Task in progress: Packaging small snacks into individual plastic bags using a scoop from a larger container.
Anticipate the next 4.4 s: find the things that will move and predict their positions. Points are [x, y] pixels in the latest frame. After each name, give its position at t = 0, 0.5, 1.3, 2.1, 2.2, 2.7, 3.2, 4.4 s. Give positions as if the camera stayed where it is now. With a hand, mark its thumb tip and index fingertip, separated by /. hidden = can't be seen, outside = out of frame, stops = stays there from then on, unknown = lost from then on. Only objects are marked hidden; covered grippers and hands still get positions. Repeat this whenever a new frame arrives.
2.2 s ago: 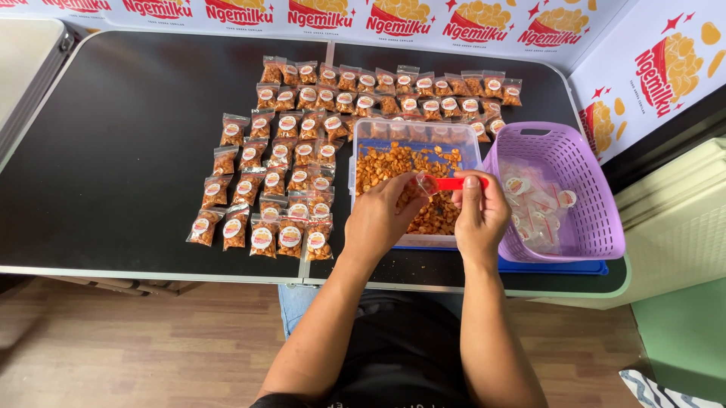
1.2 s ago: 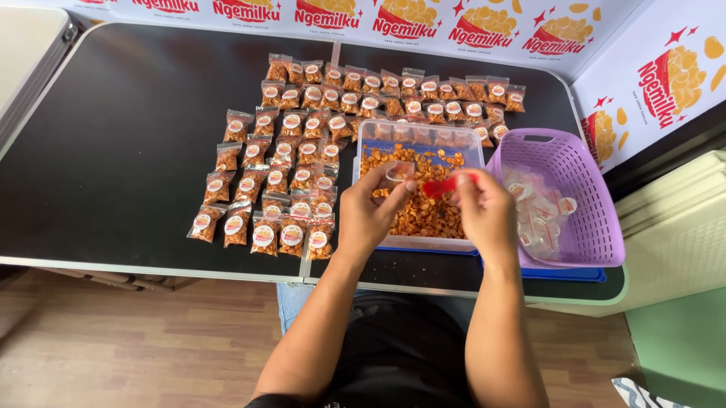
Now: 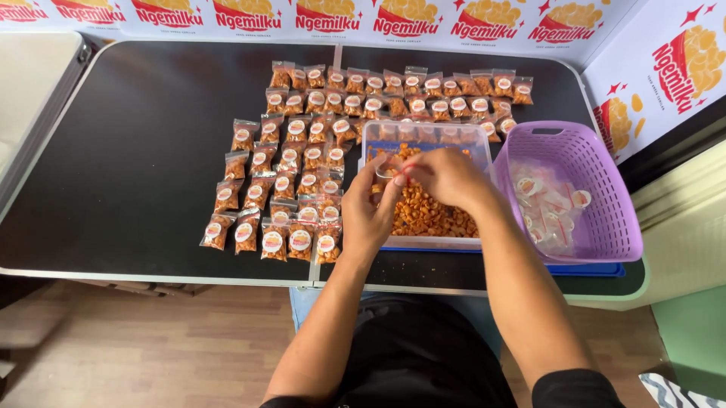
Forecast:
red plastic scoop: [411, 170] [410, 173] [411, 179] [412, 178] [412, 175] [419, 186] [476, 173] [459, 184]
small clear zip bag: [386, 178] [380, 178] [369, 186] [386, 173] [385, 173] [387, 175] [419, 188] [427, 194]
left hand: [399, 178]/[384, 155] [391, 175]/[380, 155] [381, 190]/[366, 168] [405, 171]/[392, 152] [403, 170]/[392, 152] [401, 177]/[387, 158] [433, 196]/[416, 170] [435, 207]/[421, 178]
right hand: [409, 167]/[400, 174] [412, 168]/[408, 169] [420, 173]/[413, 174] [417, 172]/[408, 182] [408, 177]/[401, 184] [424, 173]/[417, 181] [505, 163]/[490, 163] [473, 178]/[462, 170]

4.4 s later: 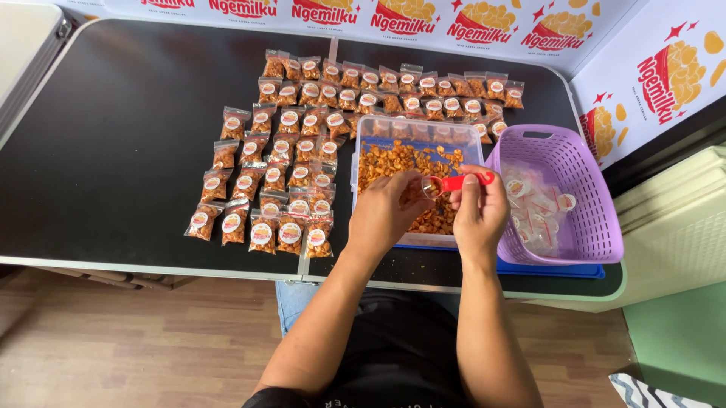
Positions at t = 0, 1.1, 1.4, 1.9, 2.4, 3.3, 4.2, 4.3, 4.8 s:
red plastic scoop: [455, 182] [453, 181] [448, 184] [446, 185] [446, 184] [437, 188] [405, 226] stops
small clear zip bag: [422, 192] [420, 190] [418, 192] [419, 188] [418, 189] [406, 180] [413, 204] [416, 201] [417, 199]
left hand: [430, 204]/[417, 175] [433, 203]/[418, 173] [435, 204]/[418, 174] [432, 206]/[418, 169] [423, 201]/[418, 173] [412, 180]/[409, 169] [414, 189]/[417, 185] [418, 190]/[419, 185] [408, 189]/[412, 187]
right hand: [470, 176]/[459, 169] [470, 175]/[459, 171] [465, 177]/[454, 174] [458, 181]/[448, 174] [464, 183]/[451, 176] [454, 174]/[444, 179] [424, 193]/[420, 190] [428, 188]/[425, 186] [432, 186]/[429, 186]

